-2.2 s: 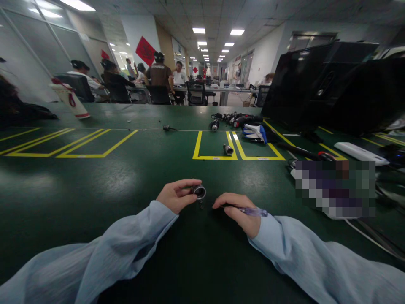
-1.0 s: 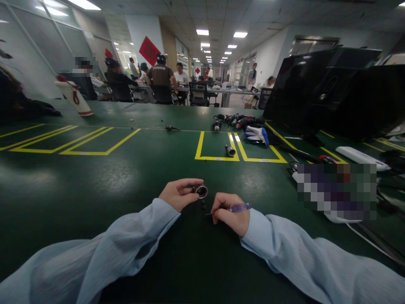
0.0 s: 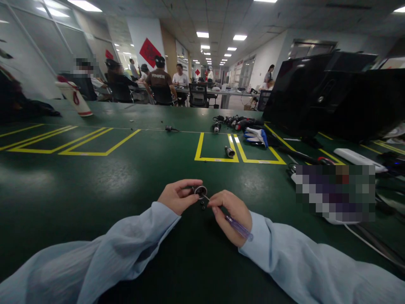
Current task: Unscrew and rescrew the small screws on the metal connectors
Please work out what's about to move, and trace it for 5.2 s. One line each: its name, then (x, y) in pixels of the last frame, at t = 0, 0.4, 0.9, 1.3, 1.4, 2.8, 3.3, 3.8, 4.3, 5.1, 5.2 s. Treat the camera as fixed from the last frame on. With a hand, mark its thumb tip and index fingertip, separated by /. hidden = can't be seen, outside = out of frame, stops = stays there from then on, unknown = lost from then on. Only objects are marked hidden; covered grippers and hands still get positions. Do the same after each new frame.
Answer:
small purple-handled screwdriver: (230, 219) (224, 226) (220, 232) (231, 220) (233, 211) (224, 219) (223, 219) (221, 220) stops
left hand: (201, 197)/(202, 182) (202, 198)/(201, 188) (200, 197)/(200, 191) (197, 193)/(196, 186) (196, 191)/(194, 184) (198, 195)/(200, 183) (200, 194)/(201, 184) (198, 193)/(200, 186) (198, 193)/(201, 187) (199, 193)/(200, 184) (198, 194)/(200, 184)
right hand: (217, 209)/(209, 211) (213, 213)/(204, 213) (210, 216)/(201, 215) (216, 211)/(210, 213) (218, 208)/(213, 211) (210, 206)/(202, 205) (210, 207)/(202, 205) (209, 209)/(201, 207) stops

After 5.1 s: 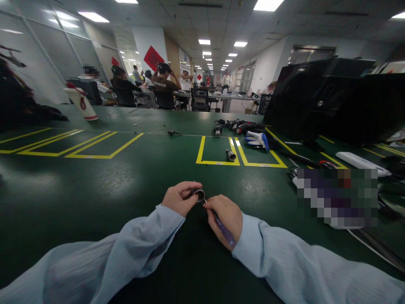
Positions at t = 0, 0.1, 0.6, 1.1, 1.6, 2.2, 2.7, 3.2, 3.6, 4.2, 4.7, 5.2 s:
small purple-handled screwdriver: (221, 225) (221, 225) (219, 225) (226, 210) (222, 222) (224, 222) (229, 204) (229, 213) (222, 215) (227, 199) (225, 205) (227, 196)
right hand: (211, 212)/(203, 211) (211, 211)/(203, 210) (210, 211)/(202, 211) (211, 201)/(205, 202) (210, 209)/(202, 208) (212, 211)/(204, 211) (216, 205)/(213, 206) (216, 205)/(211, 207) (212, 207)/(205, 207) (209, 196)/(207, 198) (208, 200)/(205, 201) (209, 196)/(208, 195)

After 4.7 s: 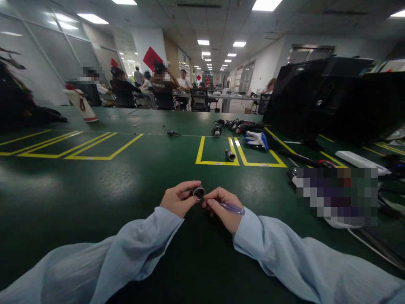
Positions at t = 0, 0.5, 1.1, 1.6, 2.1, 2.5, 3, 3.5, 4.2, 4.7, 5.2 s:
small purple-handled screwdriver: (225, 205) (227, 197) (225, 207) (230, 193) (227, 202) (223, 209) (222, 213) (221, 215) (221, 217) (229, 215) (227, 201)
right hand: (208, 201)/(205, 201) (209, 196)/(208, 196) (207, 202)/(205, 201) (213, 192)/(211, 191) (208, 195)/(207, 197) (204, 200)/(202, 201) (207, 204)/(201, 204) (206, 206)/(200, 205) (206, 208)/(201, 206) (213, 206)/(208, 207) (214, 206)/(210, 206)

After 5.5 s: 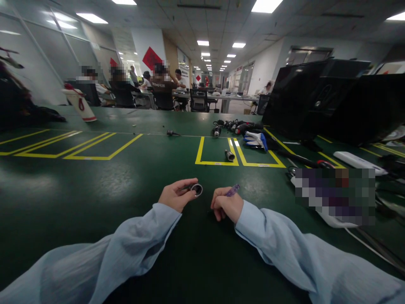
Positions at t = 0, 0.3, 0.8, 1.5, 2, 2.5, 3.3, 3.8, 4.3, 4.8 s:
round metal connector: (196, 189) (196, 189) (199, 192) (198, 195) (156, 157) (156, 156) stops
round metal connector: (229, 155) (229, 155) (229, 155) (229, 155) (229, 155) (229, 155) (229, 155) (229, 155) (223, 172) (215, 194)
small purple-handled screwdriver: (228, 195) (228, 201) (222, 217) (218, 226) (217, 228) (215, 229) (215, 228) (225, 193) (229, 199) (232, 204)
left hand: (199, 193)/(197, 181) (197, 191)/(196, 180) (201, 195)/(200, 183) (199, 196)/(200, 188) (160, 158)/(158, 150) unknown
right hand: (214, 205)/(211, 207) (211, 203)/(208, 205) (210, 205)/(203, 206) (207, 210)/(200, 211) (205, 220)/(197, 221) (203, 223)/(197, 224) (203, 223)/(197, 223) (216, 183)/(211, 182) unknown

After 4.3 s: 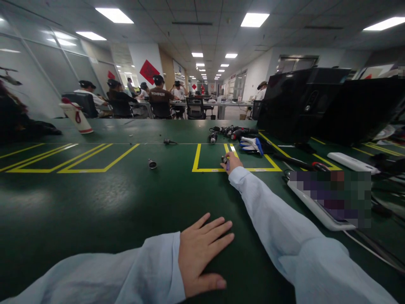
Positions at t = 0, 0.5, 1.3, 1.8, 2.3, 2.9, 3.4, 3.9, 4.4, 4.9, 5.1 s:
round metal connector: (219, 181) (211, 203) (195, 208) (189, 199) (191, 200) (191, 198) (191, 197) (196, 203) (194, 205) (189, 203) (188, 200)
small purple-handled screwdriver: (225, 207) (229, 212) (225, 226) (222, 229) (229, 216) (227, 216) (232, 222) (226, 234) (221, 242) (228, 224) (224, 217)
left hand: (229, 294)/(237, 238) (208, 238)/(213, 223) (200, 218)/(208, 211) (196, 215)/(203, 213) (190, 207)/(196, 192) (193, 205)/(196, 190) (194, 205)/(194, 189) (199, 210)/(199, 195) (196, 208)/(196, 200) (194, 204)/(192, 195) (191, 203)/(190, 191)

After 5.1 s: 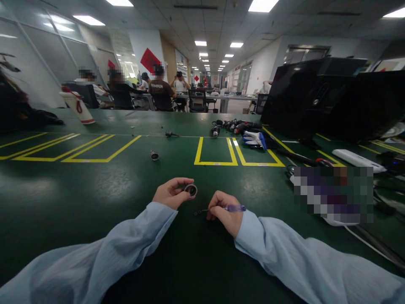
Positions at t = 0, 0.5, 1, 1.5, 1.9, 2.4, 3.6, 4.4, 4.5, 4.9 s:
round metal connector: (190, 191) (192, 192) (194, 193) (197, 196) (196, 198) (197, 198) (194, 200) (192, 192) stops
small purple-handled screwdriver: (226, 209) (227, 210) (228, 217) (221, 225) (220, 229) (220, 229) (226, 226) (218, 214) (223, 210) (224, 216)
left hand: (193, 194)/(193, 182) (194, 196)/(195, 183) (196, 198)/(197, 183) (197, 200)/(200, 189) (195, 198)/(200, 192) (196, 200)/(200, 193) (194, 198)/(198, 193) (196, 195)/(195, 186) stops
right hand: (212, 209)/(211, 210) (214, 213)/(211, 216) (213, 208)/(208, 210) (207, 211)/(202, 214) (206, 216)/(201, 217) (206, 215)/(200, 216) (209, 215)/(204, 217) (208, 215)/(205, 219) (212, 215)/(210, 220) (208, 212)/(205, 217)

